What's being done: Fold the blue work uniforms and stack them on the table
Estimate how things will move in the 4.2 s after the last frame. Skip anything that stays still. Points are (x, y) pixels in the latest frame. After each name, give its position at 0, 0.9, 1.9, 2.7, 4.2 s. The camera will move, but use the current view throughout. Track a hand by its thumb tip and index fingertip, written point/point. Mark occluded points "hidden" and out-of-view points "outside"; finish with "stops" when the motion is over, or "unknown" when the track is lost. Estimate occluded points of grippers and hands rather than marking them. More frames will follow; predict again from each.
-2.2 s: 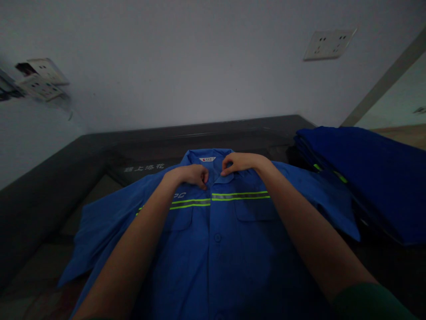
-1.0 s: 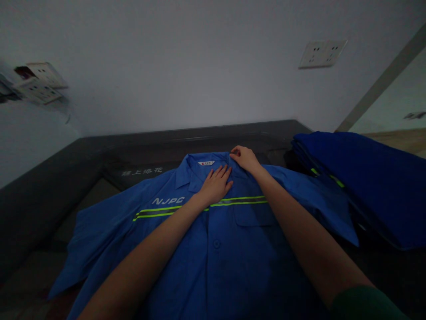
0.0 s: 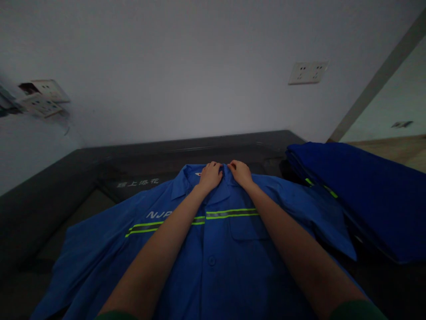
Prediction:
left hand: (221, 171)/(222, 166) (218, 168)/(223, 166) (217, 170)/(222, 166) (225, 172)/(220, 172) (187, 173)/(187, 167)
right hand: (229, 165)/(228, 167) (227, 168)/(228, 162) (227, 173)/(226, 167) (230, 165)/(229, 164) (216, 167)/(210, 163)

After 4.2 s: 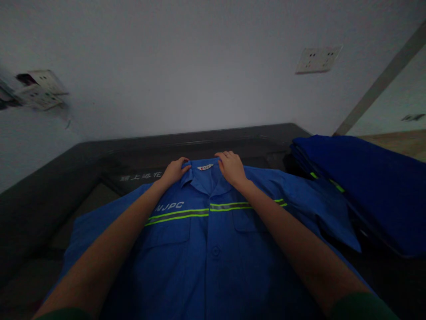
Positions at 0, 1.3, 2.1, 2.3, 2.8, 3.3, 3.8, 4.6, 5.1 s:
left hand: (190, 167)/(189, 161) (181, 161)/(177, 167) (181, 164)/(185, 161) (188, 164)/(191, 162) (186, 160)/(190, 159) unknown
right hand: (219, 161)/(213, 157) (200, 191)/(190, 186) (200, 191)/(190, 186) (200, 191)/(190, 186) (201, 190)/(191, 186) (201, 190)/(191, 186) (201, 190)/(192, 187) (202, 190)/(193, 186) (207, 189)/(205, 188)

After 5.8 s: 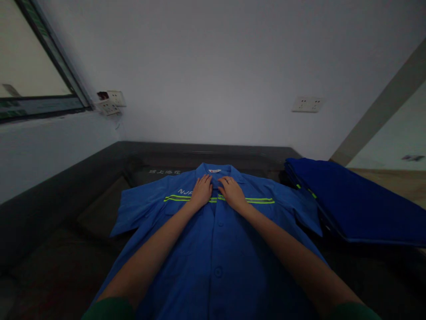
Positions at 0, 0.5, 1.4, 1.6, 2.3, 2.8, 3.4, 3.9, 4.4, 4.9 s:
blue short-sleeved work shirt with reflective stripes: (220, 231) (220, 231) (220, 231) (220, 231) (220, 231) (220, 231) (217, 239) (216, 241) (216, 244) (212, 245)
left hand: (210, 186)/(212, 178) (185, 185)/(191, 179) (139, 186)/(137, 178) (139, 193)/(142, 184) (142, 246)/(151, 231) outside outside outside/(61, 294) (89, 304)/(87, 300) (75, 307)/(82, 279)
right hand: (218, 189)/(217, 182) (210, 205)/(212, 192) (207, 199)/(209, 187) unknown

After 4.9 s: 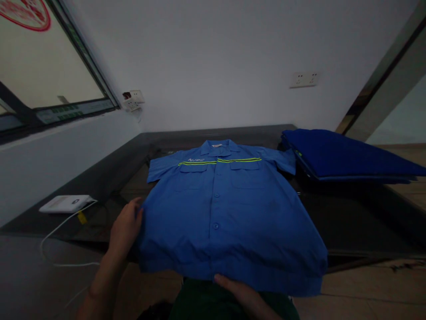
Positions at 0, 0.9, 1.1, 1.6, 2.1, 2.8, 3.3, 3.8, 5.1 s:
blue short-sleeved work shirt with reflective stripes: (220, 199) (219, 201) (218, 201) (216, 195) (212, 198) (211, 198) (212, 197) (209, 192) (211, 191)
left hand: (142, 208)/(142, 199) (227, 162)/(226, 156) (229, 160)/(228, 154) (226, 159)/(226, 154) (222, 159)/(222, 153) unknown
right hand: (220, 277)/(221, 264) (291, 173)/(284, 162) (287, 168)/(280, 163) (284, 154)/(274, 148) (293, 168)/(281, 164) (259, 156)/(257, 152) (258, 149)/(257, 148) (235, 146)/(234, 144) (262, 149)/(264, 148)

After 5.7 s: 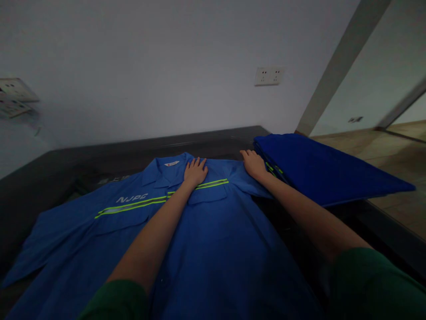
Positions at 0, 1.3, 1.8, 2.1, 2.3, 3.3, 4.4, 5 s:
blue short-sleeved work shirt with reflective stripes: (172, 242) (178, 249) (182, 245) (180, 246) (179, 250) (207, 268) outside (196, 300)
right hand: (242, 161)/(239, 155) outside unknown

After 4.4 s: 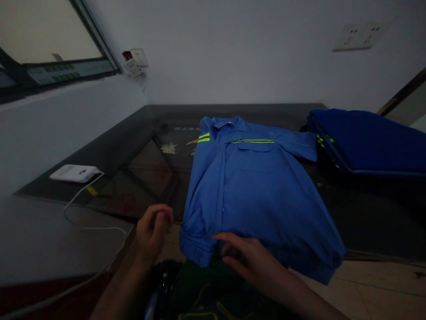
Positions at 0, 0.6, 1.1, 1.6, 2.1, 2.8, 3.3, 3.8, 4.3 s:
blue short-sleeved work shirt with reflective stripes: (241, 182) (243, 188) (243, 185) (242, 185) (241, 185) (245, 188) (242, 184) (235, 175) (235, 170)
left hand: (167, 211)/(175, 206) (186, 247)/(179, 239) (181, 256)/(173, 245) (183, 255)/(178, 238) (189, 254)/(179, 239) (188, 258)/(189, 242) unknown
right hand: (226, 257)/(213, 241) (219, 201)/(212, 192) (218, 201)/(212, 194) (220, 264)/(209, 242) (212, 258)/(207, 242) (213, 266)/(206, 260) (257, 234)/(243, 231) (236, 130)/(235, 121) (244, 124)/(242, 121)

